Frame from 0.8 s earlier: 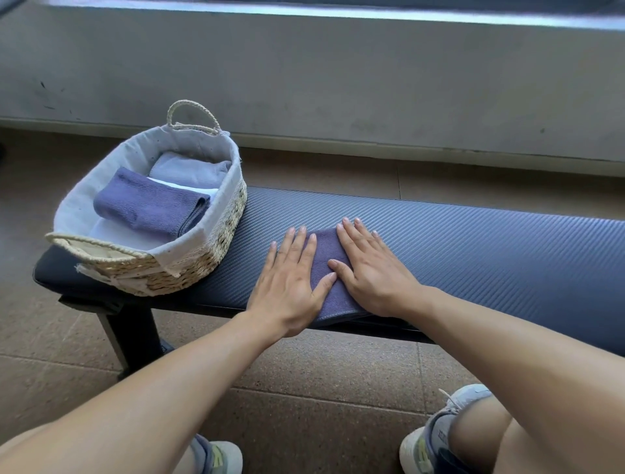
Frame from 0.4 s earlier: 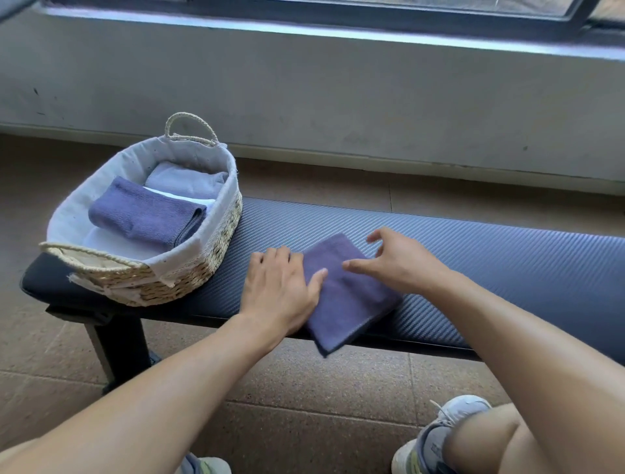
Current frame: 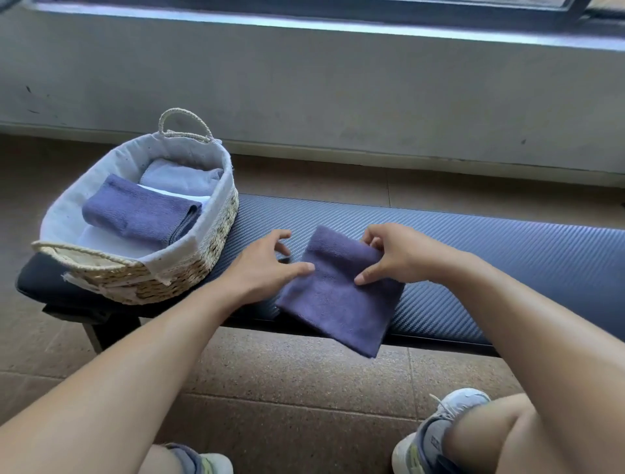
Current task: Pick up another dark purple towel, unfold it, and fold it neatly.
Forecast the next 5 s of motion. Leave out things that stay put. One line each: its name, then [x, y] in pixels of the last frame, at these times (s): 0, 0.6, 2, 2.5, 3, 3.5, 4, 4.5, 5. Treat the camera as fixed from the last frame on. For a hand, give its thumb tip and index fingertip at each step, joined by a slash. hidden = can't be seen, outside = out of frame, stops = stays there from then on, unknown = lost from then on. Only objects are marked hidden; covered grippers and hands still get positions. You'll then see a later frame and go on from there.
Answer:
dark purple towel: [342, 288] [328, 277] [327, 286] [315, 290] [311, 288] [324, 290] [338, 285] [333, 282] [318, 282]
left hand: [314, 266]/[296, 237] [294, 271]/[294, 255] [319, 282]/[295, 268] [315, 286]/[313, 258] [306, 273]/[306, 252] [323, 294]/[316, 258] [336, 303]/[318, 282] [323, 239]/[314, 254] [297, 235]/[306, 250]
right hand: [354, 285]/[365, 259] [363, 284]/[361, 254] [353, 259]/[345, 262] [322, 286]/[327, 250] [320, 279]/[325, 245] [332, 276]/[343, 256] [338, 284]/[353, 246] [325, 256]/[315, 255] [319, 247]/[317, 220]

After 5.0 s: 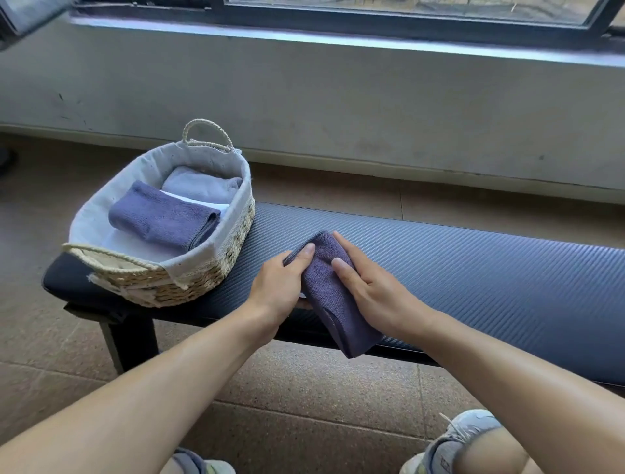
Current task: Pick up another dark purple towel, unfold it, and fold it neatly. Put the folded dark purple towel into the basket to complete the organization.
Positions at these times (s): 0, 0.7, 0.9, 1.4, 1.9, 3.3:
dark purple towel: [332, 293] [325, 285] [310, 276] [193, 152] [186, 182] [179, 181]
left hand: [312, 245]/[320, 261] [294, 226]/[287, 194] [221, 184]/[218, 154] [183, 227]/[162, 226] [191, 225]/[162, 216] [182, 216]/[164, 210]
right hand: [334, 259]/[332, 231] [330, 250]/[316, 231] [319, 241]/[308, 219] [203, 115]/[191, 107] [173, 165]/[186, 173] [201, 154]/[202, 137]

